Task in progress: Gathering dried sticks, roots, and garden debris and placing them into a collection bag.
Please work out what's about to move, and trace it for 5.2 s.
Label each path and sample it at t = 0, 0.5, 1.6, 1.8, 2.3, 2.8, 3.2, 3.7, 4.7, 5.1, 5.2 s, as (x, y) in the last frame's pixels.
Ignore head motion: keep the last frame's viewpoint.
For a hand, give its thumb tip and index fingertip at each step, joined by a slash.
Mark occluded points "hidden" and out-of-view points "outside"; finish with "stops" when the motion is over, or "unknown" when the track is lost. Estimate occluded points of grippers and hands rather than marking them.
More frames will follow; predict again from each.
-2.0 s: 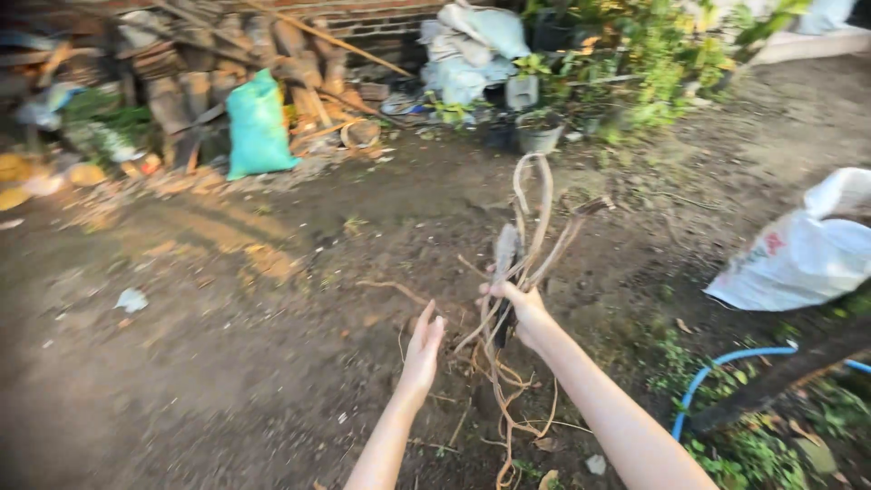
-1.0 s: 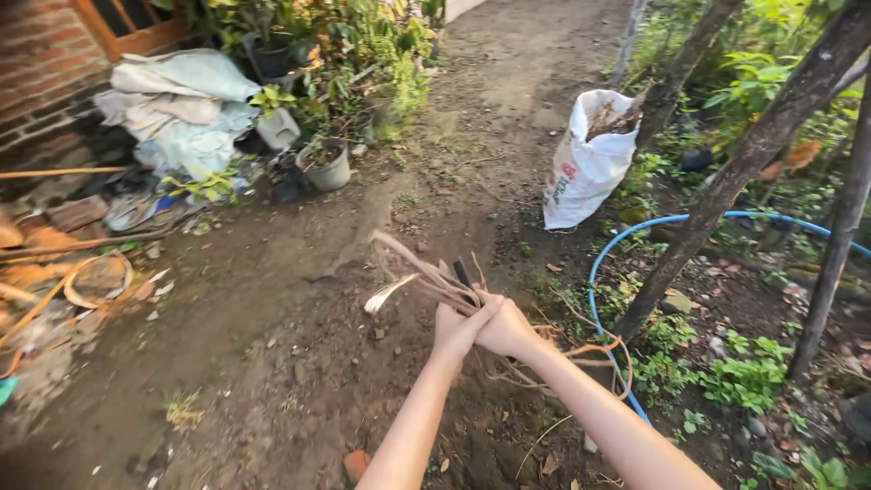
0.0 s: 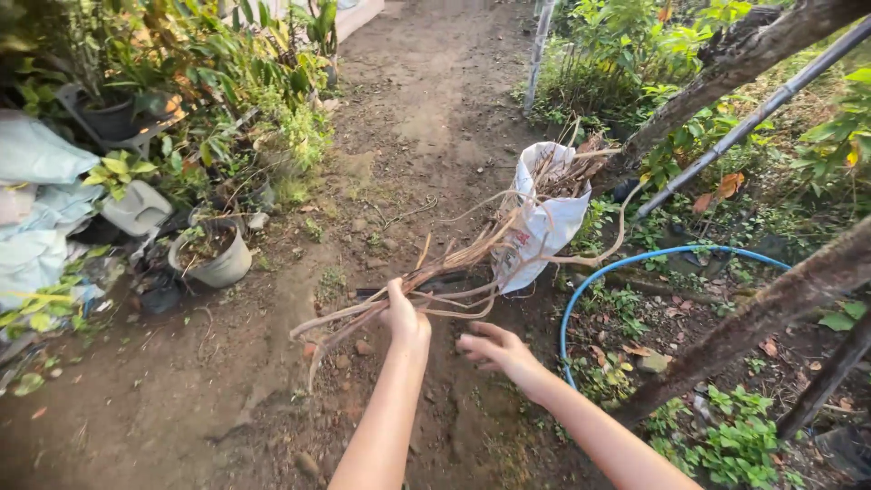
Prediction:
bundle of dried roots: (442, 279) (461, 173) (615, 77) (617, 110) (574, 146) (549, 136) (541, 163) (544, 186) (551, 141) hidden hidden
white woven sack: (547, 218) (547, 218) (547, 218) (539, 212) (543, 220) (540, 206) (537, 198) (546, 194) (542, 158) (536, 149) (536, 149)
left hand: (397, 276)/(397, 280) (412, 179)/(419, 178) (533, 133)/(540, 138) (524, 159)/(526, 160) (515, 178)/(522, 160) (504, 170)/(509, 156) (497, 169)/(504, 157) (505, 178)/(513, 166) (533, 155)/(537, 146) (560, 184)/(568, 178) (559, 199)/(569, 194)
right hand: (473, 338)/(472, 328) (450, 154)/(447, 166) (579, 73)/(583, 74) (585, 113)/(589, 116) (549, 162)/(553, 163) (529, 148)/(532, 149) (520, 184)/(523, 183) (516, 198)/(527, 205) (542, 181)/(549, 179) (558, 205)/(565, 211) (552, 227)/(559, 236)

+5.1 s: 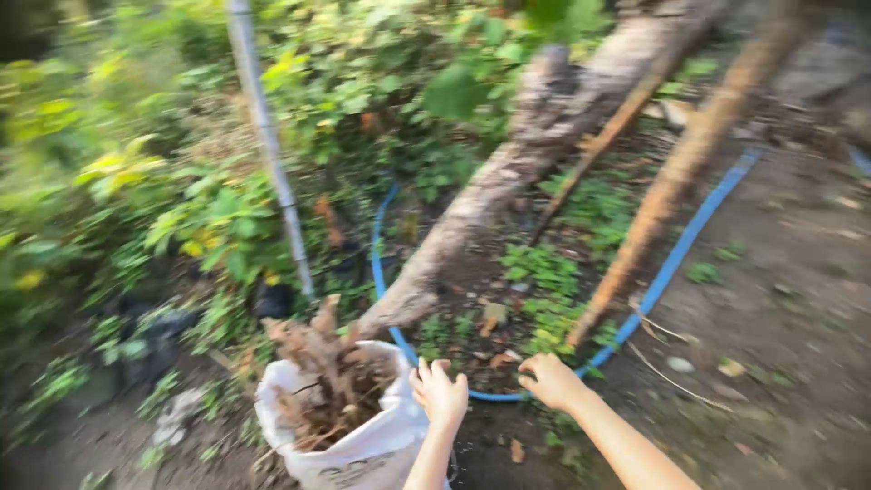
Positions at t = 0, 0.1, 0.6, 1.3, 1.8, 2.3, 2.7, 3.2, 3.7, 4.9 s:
left hand: (462, 378)/(444, 363) (510, 380)/(493, 364) outside outside outside outside outside outside outside outside
right hand: (522, 383)/(522, 372) (580, 394)/(583, 385) outside outside outside outside outside outside outside outside

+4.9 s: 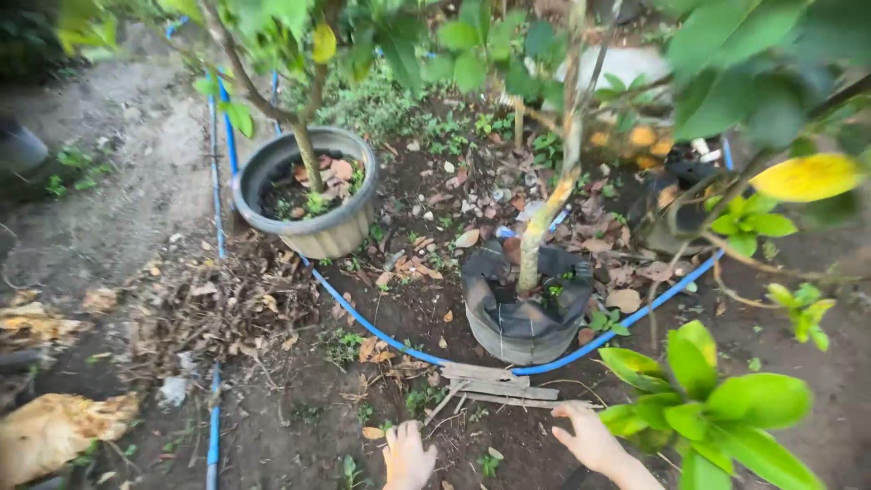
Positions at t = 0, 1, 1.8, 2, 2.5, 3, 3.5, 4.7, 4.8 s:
bundle of gray wooden sticks and slats: (497, 385) (497, 385) (481, 391) (487, 391) (485, 400) (454, 409) (444, 420) (373, 475) (379, 454)
short thin dark twig: hidden (404, 430) (404, 430) (404, 430) (404, 430) (404, 430) (404, 430) (386, 414) (389, 398)
left hand: (433, 450)/(418, 426) (461, 436)/(458, 420) (458, 400)/(456, 405) (456, 414)/(449, 415) (458, 429)/(454, 432) (452, 431)/(452, 433) (449, 415)/(445, 411) (388, 482)/(386, 479) (383, 452)/(381, 450)
right hand: (554, 432)/(555, 413) (531, 421)/(527, 411) (467, 411)/(459, 397) (487, 398)/(481, 371) (492, 404)/(492, 376) (471, 410)/(470, 384) (457, 440)/(451, 402) (401, 429)/(399, 432) (412, 408)/(410, 409)

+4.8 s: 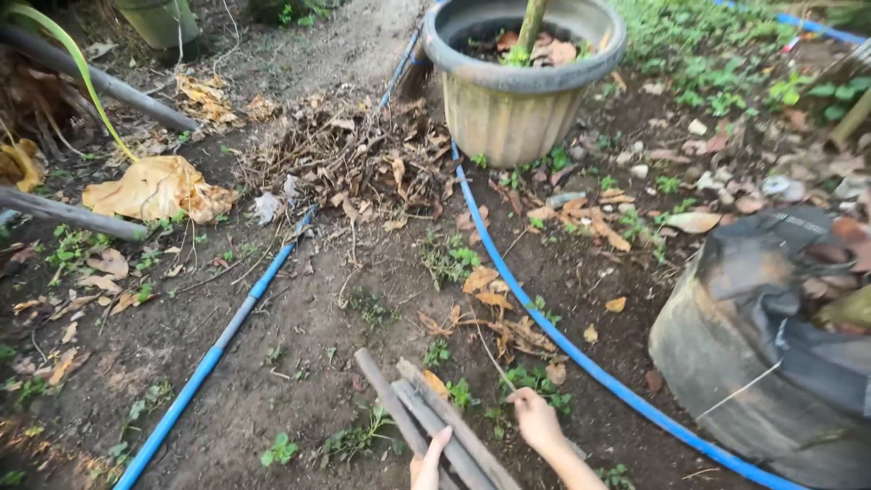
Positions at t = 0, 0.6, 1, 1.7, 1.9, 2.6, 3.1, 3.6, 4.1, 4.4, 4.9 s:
bundle of gray wooden sticks and slats: (435, 429) (524, 300) hidden hidden hidden hidden hidden hidden hidden hidden hidden
short thin dark twig: (497, 361) (699, 216) hidden hidden hidden hidden hidden hidden hidden hidden hidden
left hand: (446, 431)/(442, 425) (544, 279)/(535, 284) unknown
right hand: (517, 398)/(512, 398) (700, 334)/(665, 319) unknown

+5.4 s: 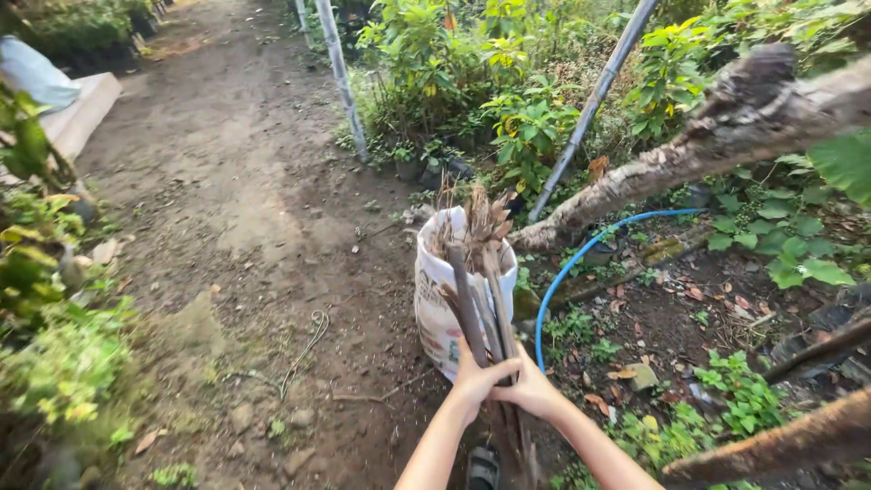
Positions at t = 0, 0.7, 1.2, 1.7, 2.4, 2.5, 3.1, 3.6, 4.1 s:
white woven sack: (460, 293) (468, 290) (471, 298) (478, 297) (481, 307) (481, 307) (460, 298) (483, 318) (481, 315)
bundle of gray wooden sticks and slats: (487, 333) (514, 166) (493, 184) (467, 200) (468, 279) (465, 278) (451, 257) stops
left hand: (517, 362)/(481, 330) (441, 267)/(439, 259) (424, 282)/(420, 258) (430, 280)/(429, 257) (438, 299)/(438, 273) (433, 297)/(433, 271) (413, 275)/(415, 258) (418, 300)/(426, 280) (433, 282)/(432, 268)
right hand: (483, 394)/(493, 332) (497, 203)/(513, 195) (489, 205)/(512, 200) (449, 232)/(472, 221) (455, 324)/(491, 314) (461, 328)/(492, 303) (510, 263)/(509, 265) (535, 309)/(540, 312) (523, 303)/(543, 303)

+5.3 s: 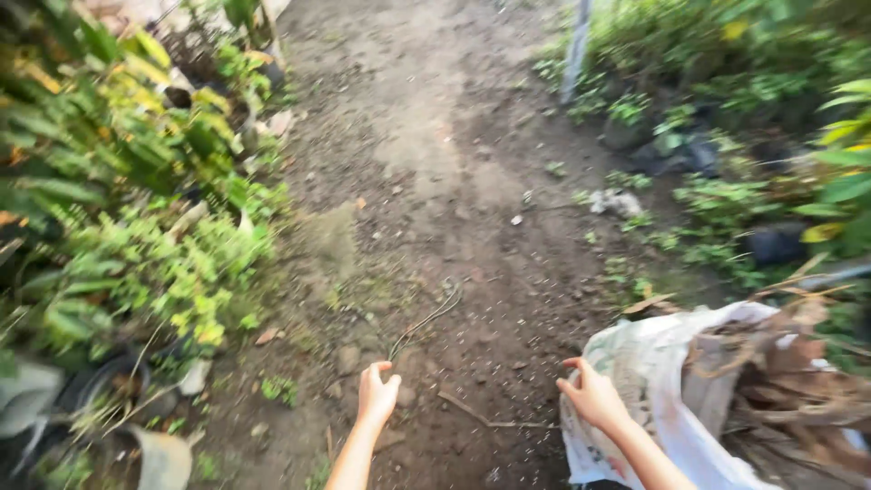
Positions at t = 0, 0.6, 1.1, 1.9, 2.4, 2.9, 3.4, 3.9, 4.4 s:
long thin brown twig: (490, 423) (486, 425) (477, 396) (457, 364) (450, 368) (482, 366) (570, 314) (827, 435) outside
looped green vine stem: (425, 316) (425, 316) (425, 316) (430, 304) (464, 334) (498, 312) (545, 255) (640, 304) (671, 298)
left hand: (395, 376)/(386, 364) (406, 436)/(404, 430) (395, 380)/(394, 372) (403, 357)/(396, 353) (426, 385)/(434, 382) (428, 385)/(447, 396) (475, 332)/(497, 313) (825, 446)/(810, 434) (822, 400)/(816, 409)
right hand: (559, 382)/(568, 363) (492, 430)/(496, 424) (482, 403)/(484, 395) (468, 381)/(469, 380) (437, 353)/(440, 358) (462, 362)/(470, 358) (530, 349)/(537, 327) outside/(752, 430) outside

